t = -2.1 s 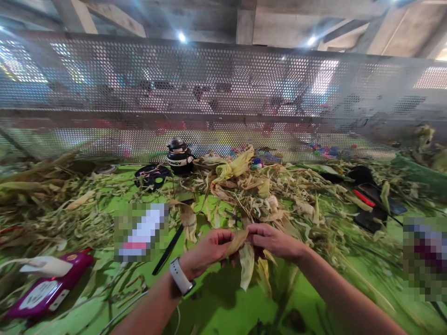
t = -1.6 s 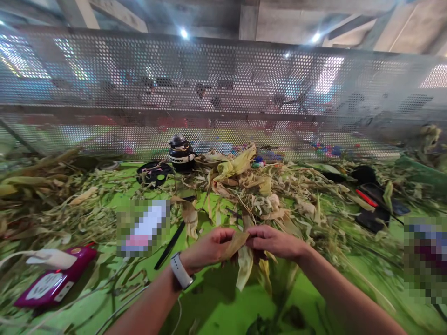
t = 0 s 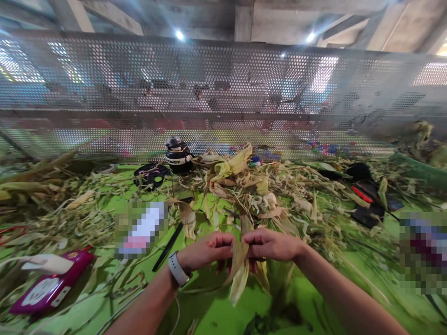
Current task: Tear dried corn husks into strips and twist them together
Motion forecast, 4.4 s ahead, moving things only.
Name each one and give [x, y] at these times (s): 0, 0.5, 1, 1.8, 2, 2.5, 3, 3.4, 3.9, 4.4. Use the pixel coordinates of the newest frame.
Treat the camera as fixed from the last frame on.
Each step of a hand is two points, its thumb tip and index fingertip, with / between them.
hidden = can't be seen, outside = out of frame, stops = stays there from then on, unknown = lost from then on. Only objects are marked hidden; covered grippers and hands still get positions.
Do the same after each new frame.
dried corn husk bunch: [240, 258] [236, 253] [234, 245] [193, 205] [191, 205] [238, 237] [244, 231] [246, 226] [247, 221] [238, 216]
left hand: [241, 252]/[237, 261] [235, 247]/[233, 253] [232, 241]/[232, 244] [191, 203]/[190, 209] [202, 204]/[202, 208] [240, 230]/[241, 233] [250, 250]/[252, 246] [241, 245]/[244, 246] [243, 246]/[242, 244] [231, 234]/[232, 238]
right hand: [245, 253]/[246, 263] [245, 246]/[245, 250] [244, 238]/[247, 242] [292, 184]/[297, 190] [287, 185]/[295, 194] [237, 231]/[242, 230] [244, 217]/[248, 222] [259, 201]/[260, 211] [259, 201]/[255, 208] [270, 194]/[267, 198]

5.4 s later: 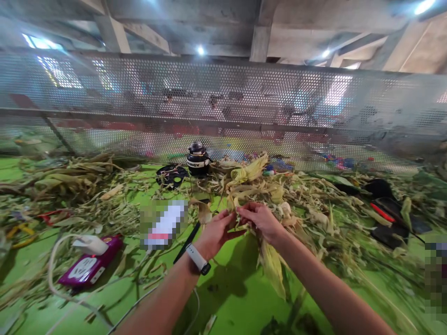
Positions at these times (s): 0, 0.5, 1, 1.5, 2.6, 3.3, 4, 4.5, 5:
dried corn husk bunch: [236, 207] [237, 213] [238, 210] [210, 193] [234, 204] [240, 226] [250, 260] [246, 259] [254, 217]
left hand: [238, 214]/[236, 212] [240, 216]/[238, 218] [242, 217]/[237, 224] [215, 200]/[214, 202] [242, 220]/[240, 220] [258, 263]/[254, 264] [240, 262]/[230, 267] [222, 254]/[213, 264] [231, 219]/[237, 223]
right hand: [237, 209]/[243, 214] [236, 209]/[241, 215] [236, 207]/[244, 215] [235, 227]/[235, 226] [237, 212]/[236, 217] [242, 273]/[241, 245] [272, 262]/[261, 279] [281, 269]/[277, 279] [257, 228]/[259, 230]

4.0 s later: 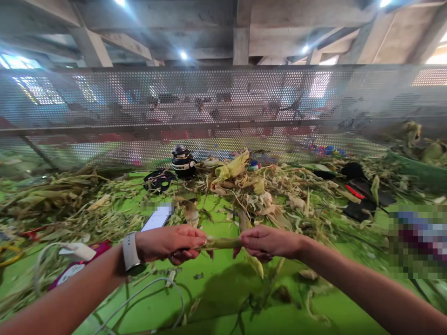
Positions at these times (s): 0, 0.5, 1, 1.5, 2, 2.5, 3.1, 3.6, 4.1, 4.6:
dried corn husk bunch: [222, 243] [221, 243] [232, 207] [220, 207] [209, 188] [207, 189] [211, 179] [222, 174] [185, 155] [197, 153]
left hand: [210, 244]/[206, 251] [196, 240]/[191, 251] [211, 212]/[217, 215] [229, 222]/[232, 220] [216, 209]/[215, 208] [216, 209]/[216, 210] [218, 196]/[219, 195] [231, 188]/[231, 190] [195, 167]/[193, 169] [196, 169]/[197, 167]
right hand: [241, 241]/[235, 258] [252, 247]/[251, 258] [234, 216]/[237, 218] [227, 219]/[234, 233] [245, 196]/[246, 204] [252, 188]/[254, 190] [252, 165]/[258, 167] [263, 174]/[267, 177] [282, 187]/[284, 192] [273, 190]/[272, 187]

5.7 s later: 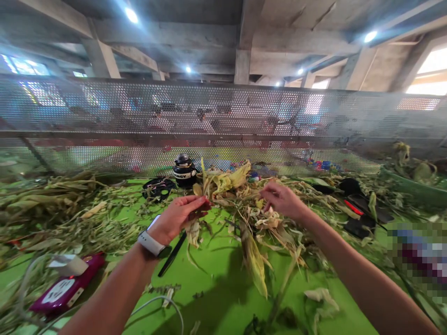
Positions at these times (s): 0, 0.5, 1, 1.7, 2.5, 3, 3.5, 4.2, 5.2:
dried corn husk bunch: [206, 185] [111, 169] [124, 163] [221, 195] [225, 213] [226, 218] [228, 220] hidden [189, 184]
left hand: [208, 201]/[209, 201] [116, 180]/[117, 175] [143, 175]/[147, 174] [217, 207]/[218, 209] [228, 226]/[226, 230] [231, 231]/[229, 237] [225, 236]/[223, 245] unknown
right hand: [260, 193]/[263, 197] [312, 192]/[316, 191] unknown

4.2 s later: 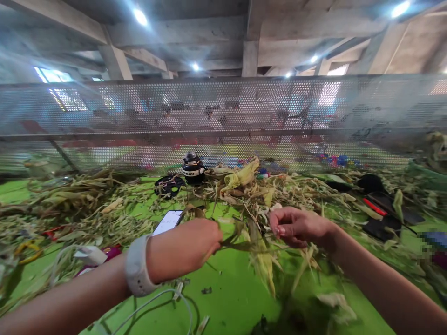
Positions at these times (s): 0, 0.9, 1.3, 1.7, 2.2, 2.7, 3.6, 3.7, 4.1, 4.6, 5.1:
dried corn husk bunch: hidden [195, 182] [230, 195] [229, 198] [284, 262] [235, 197] [282, 263] [257, 180] [233, 193] [234, 201] [235, 204]
right hand: [282, 233]/[281, 238] [304, 237]/[297, 242] [233, 238]/[225, 221] [256, 227]/[257, 235] [258, 190]/[259, 197] [268, 250]/[266, 262] [251, 195]/[257, 204] [247, 205]/[254, 215] [246, 217]/[252, 227] [242, 222]/[241, 228] [239, 228]/[236, 226]

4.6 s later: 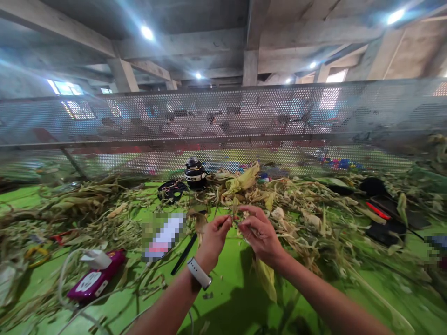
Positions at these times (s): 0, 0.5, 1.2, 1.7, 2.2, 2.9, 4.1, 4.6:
dried corn husk bunch: [234, 205] [235, 208] [236, 211] [235, 212] [237, 217] [250, 239] [253, 251] [251, 258]
left hand: [234, 218]/[236, 220] [234, 222]/[237, 219] [237, 225]/[241, 223] [236, 224]/[233, 219] [245, 236]/[247, 238] [253, 251]/[257, 252] [254, 257]/[251, 260] [250, 259]/[249, 256]
right hand: [242, 225]/[241, 231] [239, 232]/[236, 230] [239, 235]/[240, 237] [237, 228]/[238, 233] [241, 228]/[244, 230] [244, 217]/[240, 219] [247, 230]/[249, 238] [262, 259]/[245, 250]

